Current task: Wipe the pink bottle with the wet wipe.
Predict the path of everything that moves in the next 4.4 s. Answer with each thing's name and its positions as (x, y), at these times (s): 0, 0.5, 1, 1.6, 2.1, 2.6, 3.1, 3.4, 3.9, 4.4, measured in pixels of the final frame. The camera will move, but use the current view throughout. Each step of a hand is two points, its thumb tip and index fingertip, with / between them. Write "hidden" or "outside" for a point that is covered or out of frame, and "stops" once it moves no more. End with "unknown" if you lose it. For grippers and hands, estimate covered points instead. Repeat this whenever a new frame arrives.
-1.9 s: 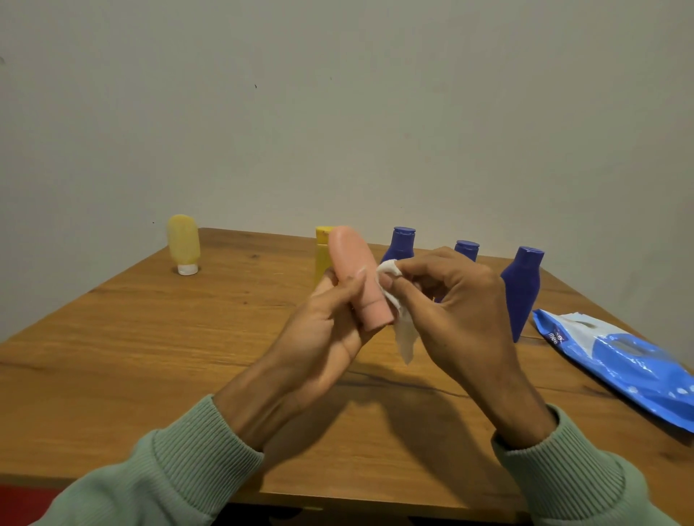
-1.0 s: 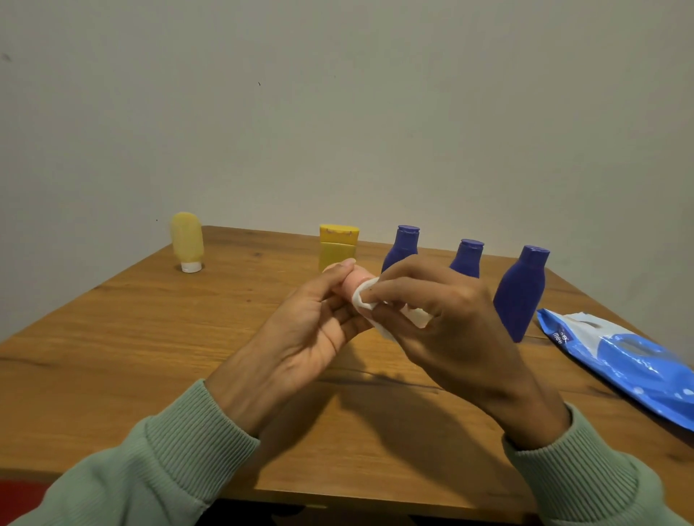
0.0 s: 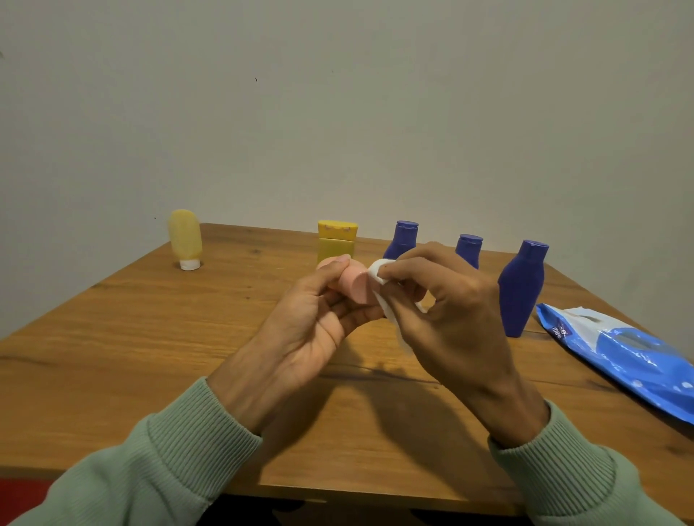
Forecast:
pink bottle: (351, 279) (347, 278) (349, 278) (357, 274) (387, 279) (381, 275) (391, 287) (365, 261) (353, 280) (349, 278)
white wet wipe: (382, 291) (367, 293) (371, 292) (398, 305) (419, 283) (411, 294) (423, 286) (418, 309) (379, 304) (378, 306)
left hand: (355, 259)/(360, 264) (352, 260)/(366, 265) (357, 263)/(366, 267) (366, 268)/(368, 257) (400, 289)/(403, 248) (398, 282)/(401, 246) (408, 295)/(413, 254) (376, 262)/(374, 235) (357, 262)/(364, 272) (352, 263)/(358, 269)
right hand: (380, 289)/(383, 270) (366, 299)/(367, 271) (369, 302)/(372, 278) (384, 286)/(380, 265) (405, 258)/(408, 236) (400, 269)/(394, 243) (411, 256)/(411, 235) (398, 278)/(390, 260) (372, 307)/(374, 283) (368, 301)/(372, 279)

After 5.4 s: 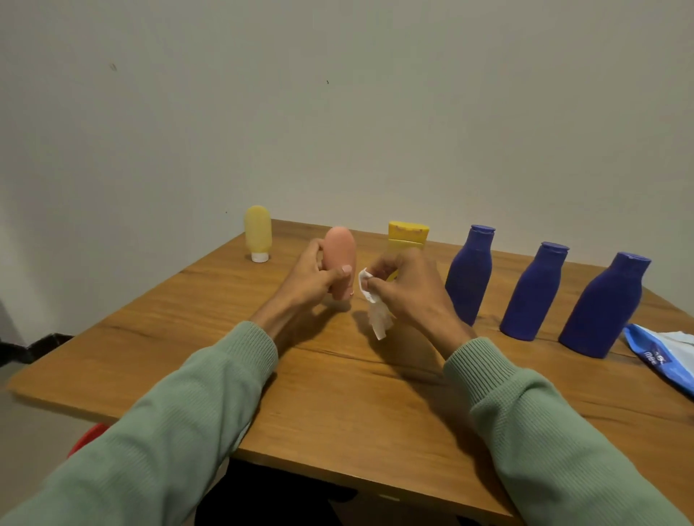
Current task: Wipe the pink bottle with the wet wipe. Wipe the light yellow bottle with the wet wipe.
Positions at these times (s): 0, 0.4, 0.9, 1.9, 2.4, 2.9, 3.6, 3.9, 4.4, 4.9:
light yellow bottle with white cap: (258, 233) (258, 233) (258, 233) (258, 233) (259, 230) (281, 175) (432, 256) (434, 260) (443, 271) (446, 286)
white wet wipe: (375, 307) (380, 314) (376, 318) (292, 301) (295, 297) (345, 260) (466, 292) (447, 296) (440, 296) (443, 272)
left hand: (350, 265)/(340, 248) (344, 272)/(338, 249) (337, 280)/(335, 255) (266, 259)/(236, 229) (270, 254)/(240, 228) (319, 199)/(278, 170) (463, 307)/(432, 240) (456, 317)/(432, 250) (462, 328)/(449, 270) (463, 330)/(453, 278)
right hand: (362, 274)/(363, 273) (367, 282)/(368, 279) (360, 286)/(360, 280) (275, 273)/(272, 272) (281, 276)/(280, 272) (333, 234)/(335, 219) (461, 268)/(458, 245) (447, 290)/(440, 264) (440, 300)/(437, 278) (441, 287)/(441, 266)

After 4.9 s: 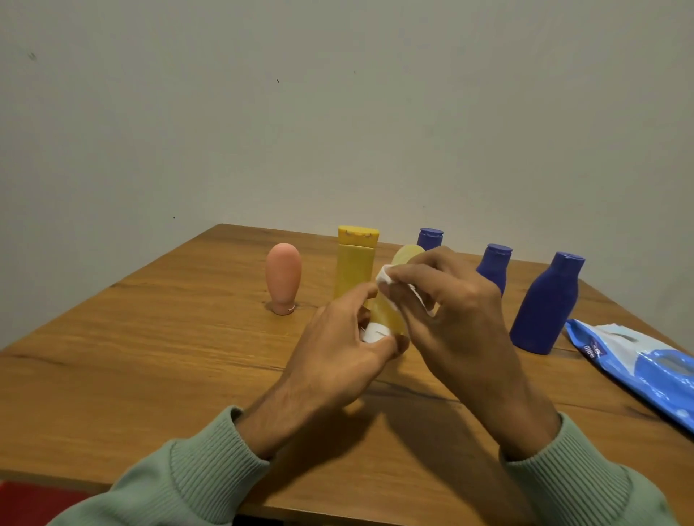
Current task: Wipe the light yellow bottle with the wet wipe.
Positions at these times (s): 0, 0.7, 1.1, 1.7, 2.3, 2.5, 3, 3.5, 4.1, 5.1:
light yellow bottle with white cap: (393, 293) (394, 271) (389, 270) (387, 260) (415, 286) (414, 284) (417, 298) (413, 312) (409, 285) (421, 294)
white wet wipe: (387, 279) (400, 312) (416, 317) (415, 303) (442, 298) (435, 303) (446, 298) (433, 302) (431, 307) (444, 293)
left hand: (410, 338)/(400, 285) (403, 326)/(395, 281) (407, 316)/(398, 277) (405, 298)/(392, 262) (427, 316)/(428, 283) (430, 321)/(424, 277) (434, 338)/(436, 284) (435, 344)/(431, 285) (436, 322)/(430, 282) (440, 334)/(437, 284)
right hand: (385, 295)/(386, 273) (391, 302)/(384, 279) (401, 289)/(398, 271) (413, 286)/(410, 261) (433, 274)/(431, 257) (427, 278)/(423, 260) (436, 267)/(439, 243) (427, 278)/(425, 252) (424, 290)/(413, 273) (437, 269)/(437, 246)

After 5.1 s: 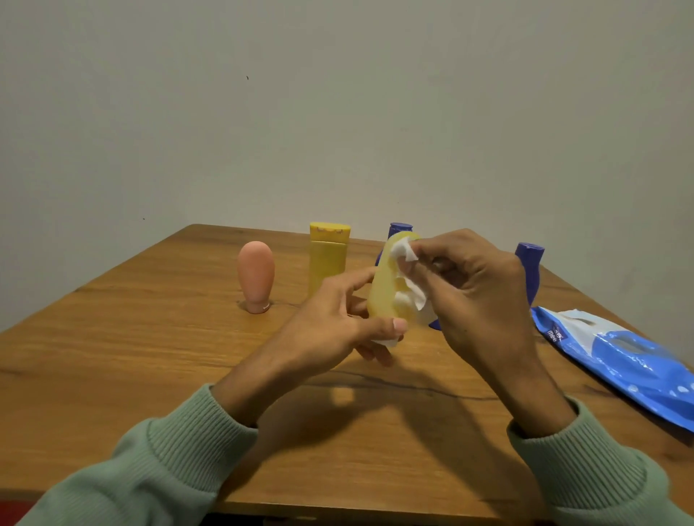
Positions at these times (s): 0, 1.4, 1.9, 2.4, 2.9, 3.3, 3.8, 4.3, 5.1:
light yellow bottle with white cap: (389, 286) (386, 298) (389, 290) (394, 285) (386, 272) (397, 282) (378, 261) stops
white wet wipe: (410, 284) (401, 285) (418, 278) (426, 274) (402, 283) (433, 268) (407, 285) (411, 283) (398, 300)
left hand: (408, 324)/(405, 276) (402, 329)/(403, 279) (398, 327)/(399, 271) (405, 322)/(403, 270) (397, 309)/(397, 261) (410, 322)/(407, 267) (393, 292)/(395, 260) (393, 290)/(402, 260) (397, 303)/(398, 266)
right hand: (403, 261)/(402, 239) (400, 271)/(394, 248) (415, 251)/(414, 230) (424, 254)/(421, 230) (399, 266)/(397, 243) (430, 232)/(435, 215) (401, 262)/(402, 244) (403, 258)/(404, 242) (390, 276)/(382, 261)

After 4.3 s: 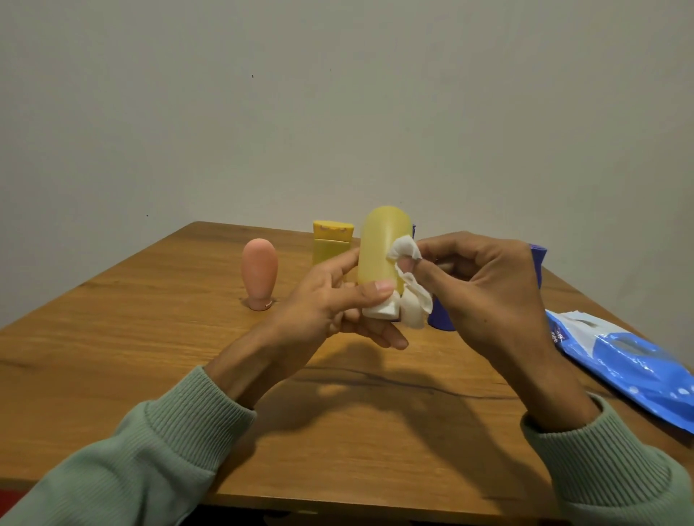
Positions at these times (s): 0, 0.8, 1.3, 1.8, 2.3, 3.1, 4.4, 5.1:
light yellow bottle with white cap: (382, 260) (383, 263) (390, 277) (392, 277) (394, 289) (388, 260) (383, 252) (362, 225)
white wet wipe: (412, 282) (399, 299) (413, 295) (414, 289) (416, 286) (420, 275) (395, 294) (402, 298)
left hand: (394, 289)/(404, 259) (398, 302)/(400, 265) (404, 322)/(405, 265) (406, 320)/(403, 269) (409, 331)/(406, 271) (397, 299)/(401, 255) (395, 294)/(393, 252) (379, 258)/(385, 230)
right hand: (404, 257)/(406, 241) (392, 275)/(384, 260) (398, 265)/(399, 250) (405, 261)/(408, 245) (406, 262)/(408, 241) (414, 247)/(416, 233) (390, 268)/(386, 253) (387, 273)/(387, 259)

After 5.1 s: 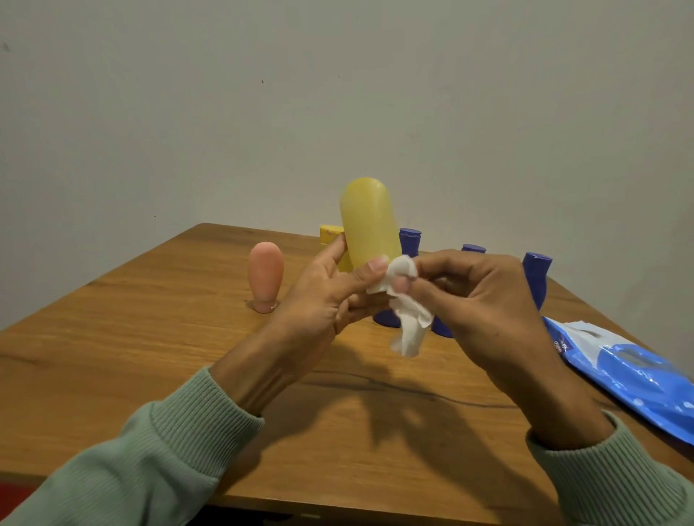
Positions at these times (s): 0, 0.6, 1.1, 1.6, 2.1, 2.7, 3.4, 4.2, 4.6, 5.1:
light yellow bottle with white cap: (370, 231) (372, 234) (373, 231) (366, 237) (362, 244) (373, 248) (370, 249) (380, 257) (389, 263) (402, 270)
white wet wipe: (408, 304) (409, 302) (410, 299) (401, 304) (397, 306) (414, 302) (402, 308) (392, 312) (389, 324) (400, 313)
left hand: (386, 264)/(392, 237) (388, 263)/(391, 238) (380, 262)/(393, 255) (381, 264)/(382, 252) (377, 256)/(392, 256) (378, 258)/(401, 254) (364, 248)/(395, 257) (365, 248)/(411, 253) (364, 256)/(414, 266) (380, 263)/(423, 286)
right hand: (394, 279)/(394, 265) (398, 273)/(403, 257) (403, 270)/(407, 253) (393, 279)/(396, 260) (387, 281)/(388, 266) (404, 270)/(408, 258) (393, 276)/(397, 265) (387, 279)/(387, 263) (380, 295)/(374, 276) (391, 285)/(385, 266)

